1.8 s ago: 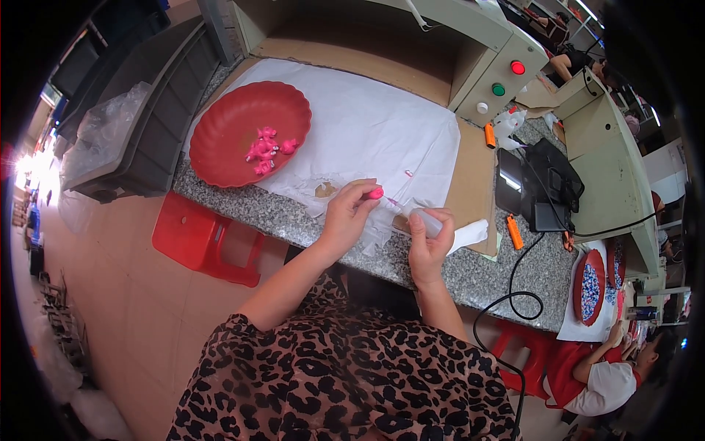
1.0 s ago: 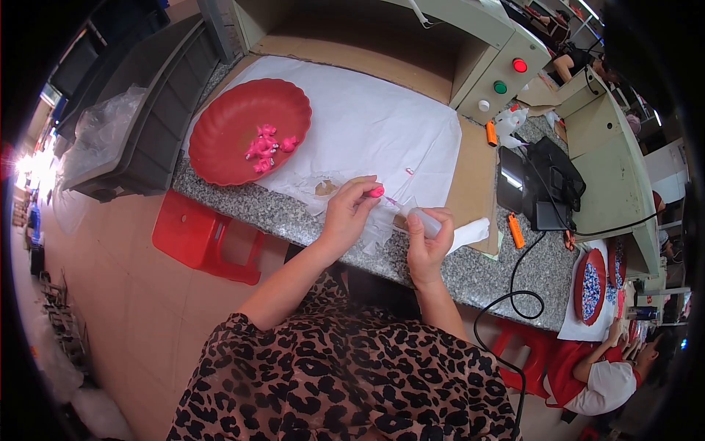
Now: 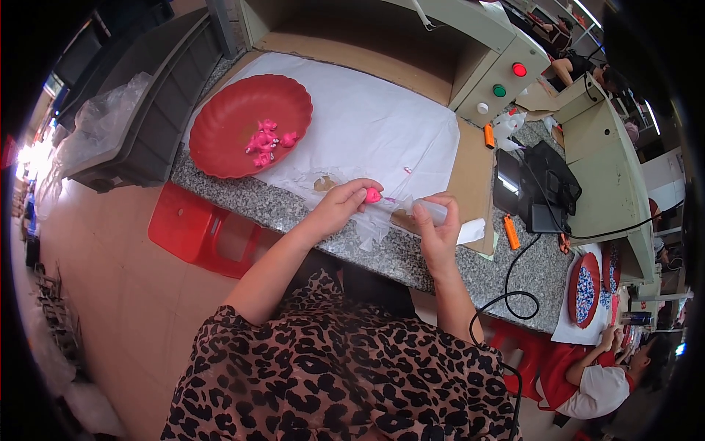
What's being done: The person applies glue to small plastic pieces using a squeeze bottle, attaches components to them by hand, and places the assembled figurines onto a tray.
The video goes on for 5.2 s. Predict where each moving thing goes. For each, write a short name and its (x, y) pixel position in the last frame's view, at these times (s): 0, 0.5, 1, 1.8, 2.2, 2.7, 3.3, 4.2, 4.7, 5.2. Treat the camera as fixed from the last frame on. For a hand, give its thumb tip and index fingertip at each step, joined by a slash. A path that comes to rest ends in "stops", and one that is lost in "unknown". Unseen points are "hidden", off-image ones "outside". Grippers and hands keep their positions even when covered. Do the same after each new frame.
small pink plastic figurine: (372, 195) (373, 199) (374, 199) (373, 196) (372, 195) (372, 194) (370, 194) (358, 185) (358, 189) (367, 185)
needle-tip glue squeeze bottle: (428, 211) (428, 211) (427, 211) (420, 216) (419, 219) (420, 219) (416, 222) (432, 212) (436, 211) (429, 168)
left hand: (368, 194)/(381, 191) (370, 198)/(383, 196) (370, 198)/(382, 197) (370, 197)/(379, 193) (368, 194)/(380, 191) (368, 198)/(376, 192) (371, 204)/(369, 195) (350, 183)/(367, 183) (345, 186)/(359, 186) (359, 183)/(362, 182)
right hand: (418, 209)/(428, 205) (417, 209)/(426, 207) (416, 209)/(426, 205) (409, 213)/(425, 208) (409, 216)/(424, 211) (409, 216)/(424, 212) (405, 218)/(421, 215) (445, 210)/(432, 201) (453, 204)/(433, 199) (414, 171)/(419, 170)

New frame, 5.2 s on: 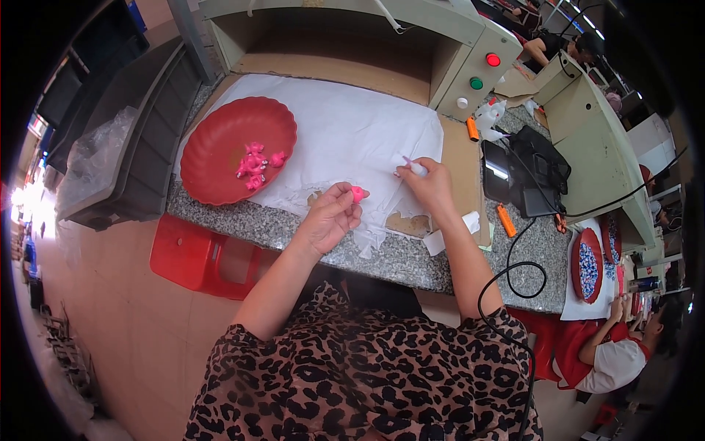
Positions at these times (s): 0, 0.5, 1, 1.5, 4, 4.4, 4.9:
small pink plastic figurine: (359, 194) (361, 198) (363, 198) (366, 201) (379, 208) (375, 212) hidden
needle-tip glue squeeze bottle: (418, 169) (415, 165) (400, 161) (404, 200) (403, 215) (403, 220) (395, 217)
left hand: (351, 193)/(354, 192) (357, 200)/(361, 191) (358, 199)/(361, 193) (363, 202)/(366, 196) (379, 210)/(391, 209) (377, 214)/(386, 215) (370, 212)/(379, 214)
right hand: (403, 174)/(408, 172) (401, 173)/(408, 167) (395, 169)/(406, 166) (381, 200)/(380, 200) (389, 206)/(385, 215) (387, 211)/(381, 217) (379, 210)/(370, 216)

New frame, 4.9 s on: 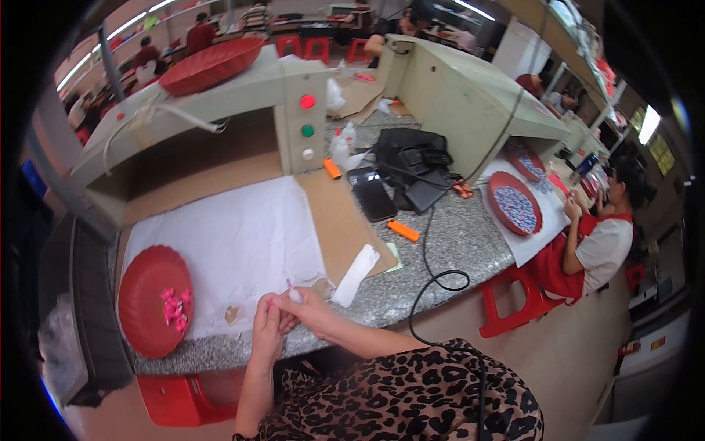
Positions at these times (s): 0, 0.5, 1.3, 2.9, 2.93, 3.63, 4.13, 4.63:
small pink plastic figurine: hidden hidden hidden (275, 299) (274, 301) (276, 301) (218, 306) (242, 309)
needle-tip glue squeeze bottle: (295, 297) (289, 297) (291, 301) (294, 290) (291, 292) (302, 316) (363, 251) (369, 183)
left hand: (274, 305)/(283, 301) (263, 302)/(276, 303) (269, 309)/(278, 307) (275, 306)/(275, 294) (280, 305)/(277, 292) (268, 302)/(291, 305) (229, 306)/(226, 300) (252, 312)/(242, 305)
right hand: (278, 300)/(277, 307) (270, 299)/(270, 305) (274, 305)/(273, 310) (279, 290)/(281, 299) (279, 290)/(281, 299) (289, 294)/(291, 308) (363, 230)/(355, 243) (358, 174)/(362, 184)

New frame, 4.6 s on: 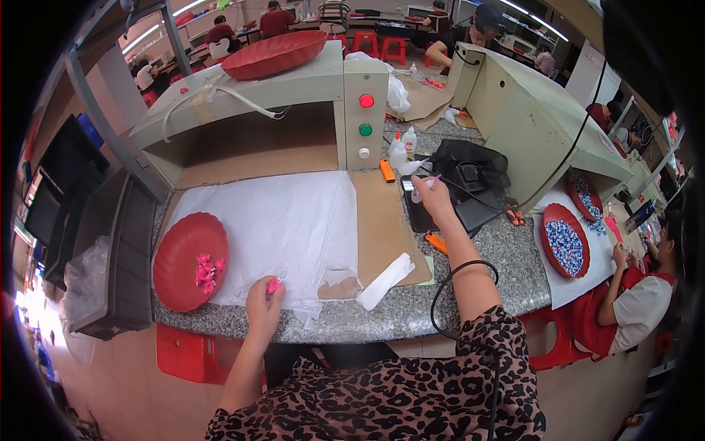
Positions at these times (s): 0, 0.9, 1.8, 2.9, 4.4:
small pink plastic figurine: (273, 287) (267, 304) (297, 298) (298, 216) (194, 244)
needle-tip glue squeeze bottle: (423, 191) (375, 185) stops
left hand: (282, 292)/(274, 283) (280, 296)/(271, 288) (287, 295)/(278, 287) (262, 263)/(246, 254) outside
right hand: (414, 180)/(418, 191) (400, 181)/(404, 181) (414, 167)/(425, 163) (444, 172)/(453, 171) (483, 361)/(485, 352)

